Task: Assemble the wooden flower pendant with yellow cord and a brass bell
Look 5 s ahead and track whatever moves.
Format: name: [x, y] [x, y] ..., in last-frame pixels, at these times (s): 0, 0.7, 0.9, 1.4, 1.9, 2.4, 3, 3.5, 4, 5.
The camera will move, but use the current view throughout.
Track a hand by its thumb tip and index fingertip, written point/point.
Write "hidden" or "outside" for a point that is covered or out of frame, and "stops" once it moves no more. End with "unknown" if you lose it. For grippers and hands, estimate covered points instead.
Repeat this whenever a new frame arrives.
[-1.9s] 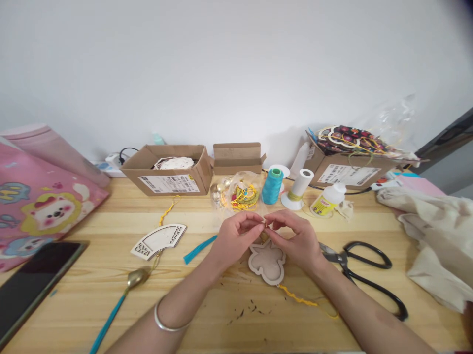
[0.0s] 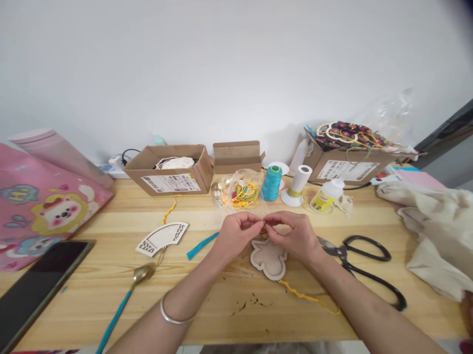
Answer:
teal tassel: [202, 245] [202, 245] [211, 239] [199, 247] [242, 250] [238, 255] [240, 255] hidden hidden hidden
left hand: [265, 223]/[265, 225] [218, 222]/[220, 217] [219, 239]/[220, 234] [221, 240]/[219, 242] [265, 224]/[263, 223] [263, 221]/[262, 227] [265, 223]/[260, 223] [259, 225]/[259, 224] [258, 225]/[262, 226] [259, 232]/[262, 235]

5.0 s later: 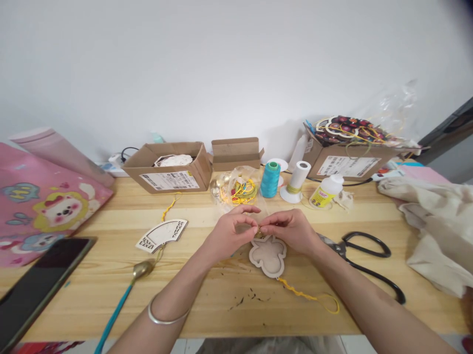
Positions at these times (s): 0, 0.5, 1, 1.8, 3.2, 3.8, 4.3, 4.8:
teal tassel: hidden [247, 228] [247, 225] hidden [240, 226] [237, 225] [235, 224] [226, 216]
left hand: [256, 228]/[260, 232] [256, 224]/[258, 226] [259, 222]/[260, 223] [261, 219]/[262, 221] [259, 220]/[262, 222] [255, 225]/[256, 222] [251, 222]/[251, 228] [227, 212]/[228, 215]
right hand: [260, 229]/[257, 227] [262, 222]/[258, 225] [265, 218]/[264, 221] [265, 216]/[267, 218] [261, 221]/[259, 215] [264, 222]/[258, 217] [262, 225]/[257, 220] [266, 258]/[268, 247]

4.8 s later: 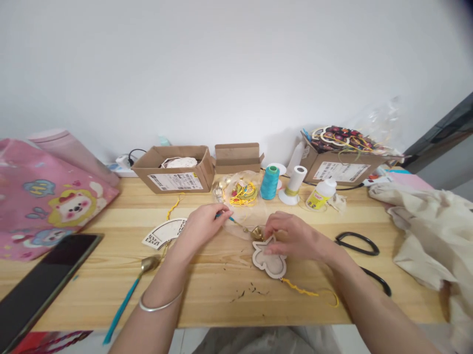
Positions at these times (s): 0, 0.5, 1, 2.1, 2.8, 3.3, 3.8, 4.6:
wooden flower pendant with yellow cord: [269, 258] [269, 258] [292, 254] [275, 204] [284, 219] [285, 220] [280, 218] [283, 225]
brass bell: [257, 233] [256, 235] [266, 245] [271, 273] [299, 249] [291, 254] stops
teal tassel: [228, 216] [226, 217] [234, 229] [254, 306] [311, 295] [298, 293] stops
left hand: [230, 211]/[230, 215] [217, 198]/[219, 202] [275, 264]/[287, 234] [265, 222]/[274, 215] [283, 224]/[286, 225] [273, 235]/[277, 224] [258, 230]/[259, 222] [247, 223]/[248, 223]
right hand: [266, 252]/[268, 244] [273, 278]/[269, 237] [306, 270]/[277, 235] [303, 218]/[265, 211] [333, 326]/[309, 272] [316, 266]/[304, 245] [331, 243]/[325, 244] [291, 234]/[284, 214]

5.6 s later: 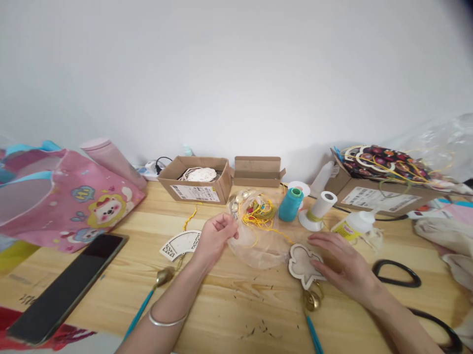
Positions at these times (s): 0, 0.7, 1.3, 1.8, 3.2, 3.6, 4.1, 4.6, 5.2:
wooden flower pendant with yellow cord: [305, 265] [311, 263] [306, 259] [306, 261] [306, 279] [307, 277] [305, 259] [307, 269] [307, 269]
teal tassel: [314, 335] [314, 335] [314, 335] [314, 335] outside outside [333, 353] outside outside
left hand: [241, 222]/[231, 231] [266, 231]/[268, 232] [285, 260]/[287, 249] [292, 274]/[283, 263] [292, 264]/[292, 260] [293, 266]/[298, 266] [293, 255]/[293, 241] [259, 218]/[247, 232] [260, 222]/[265, 223]
right hand: [315, 258]/[309, 243] [325, 249]/[320, 246] [315, 263]/[309, 242] [315, 264]/[310, 241] [336, 279]/[317, 270] [329, 282]/[323, 270] [312, 258]/[306, 243] [316, 249]/[316, 252] [318, 231]/[325, 242]

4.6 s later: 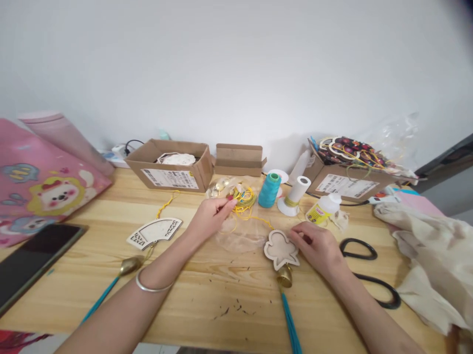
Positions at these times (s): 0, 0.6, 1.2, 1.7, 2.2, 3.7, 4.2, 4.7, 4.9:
white glue bottle with yellow label: [323, 210] [323, 210] [323, 210] [323, 210] [441, 179] [276, 224] [273, 226] [276, 221] [276, 220]
left hand: [236, 203]/[224, 218] [238, 209]/[243, 210] [227, 199]/[231, 196] [228, 199]/[231, 197] [231, 201]/[234, 200] [255, 223]/[259, 218] [253, 221]/[254, 221] [251, 217]/[254, 213] [250, 218]/[252, 215]
right hand: [289, 231]/[290, 235] [290, 212]/[296, 223] [309, 216]/[309, 224] [357, 195]/[362, 185] [415, 185]/[402, 167] [274, 241]/[272, 213] [273, 243]/[270, 215] [272, 235]/[274, 211] [273, 233]/[277, 211]

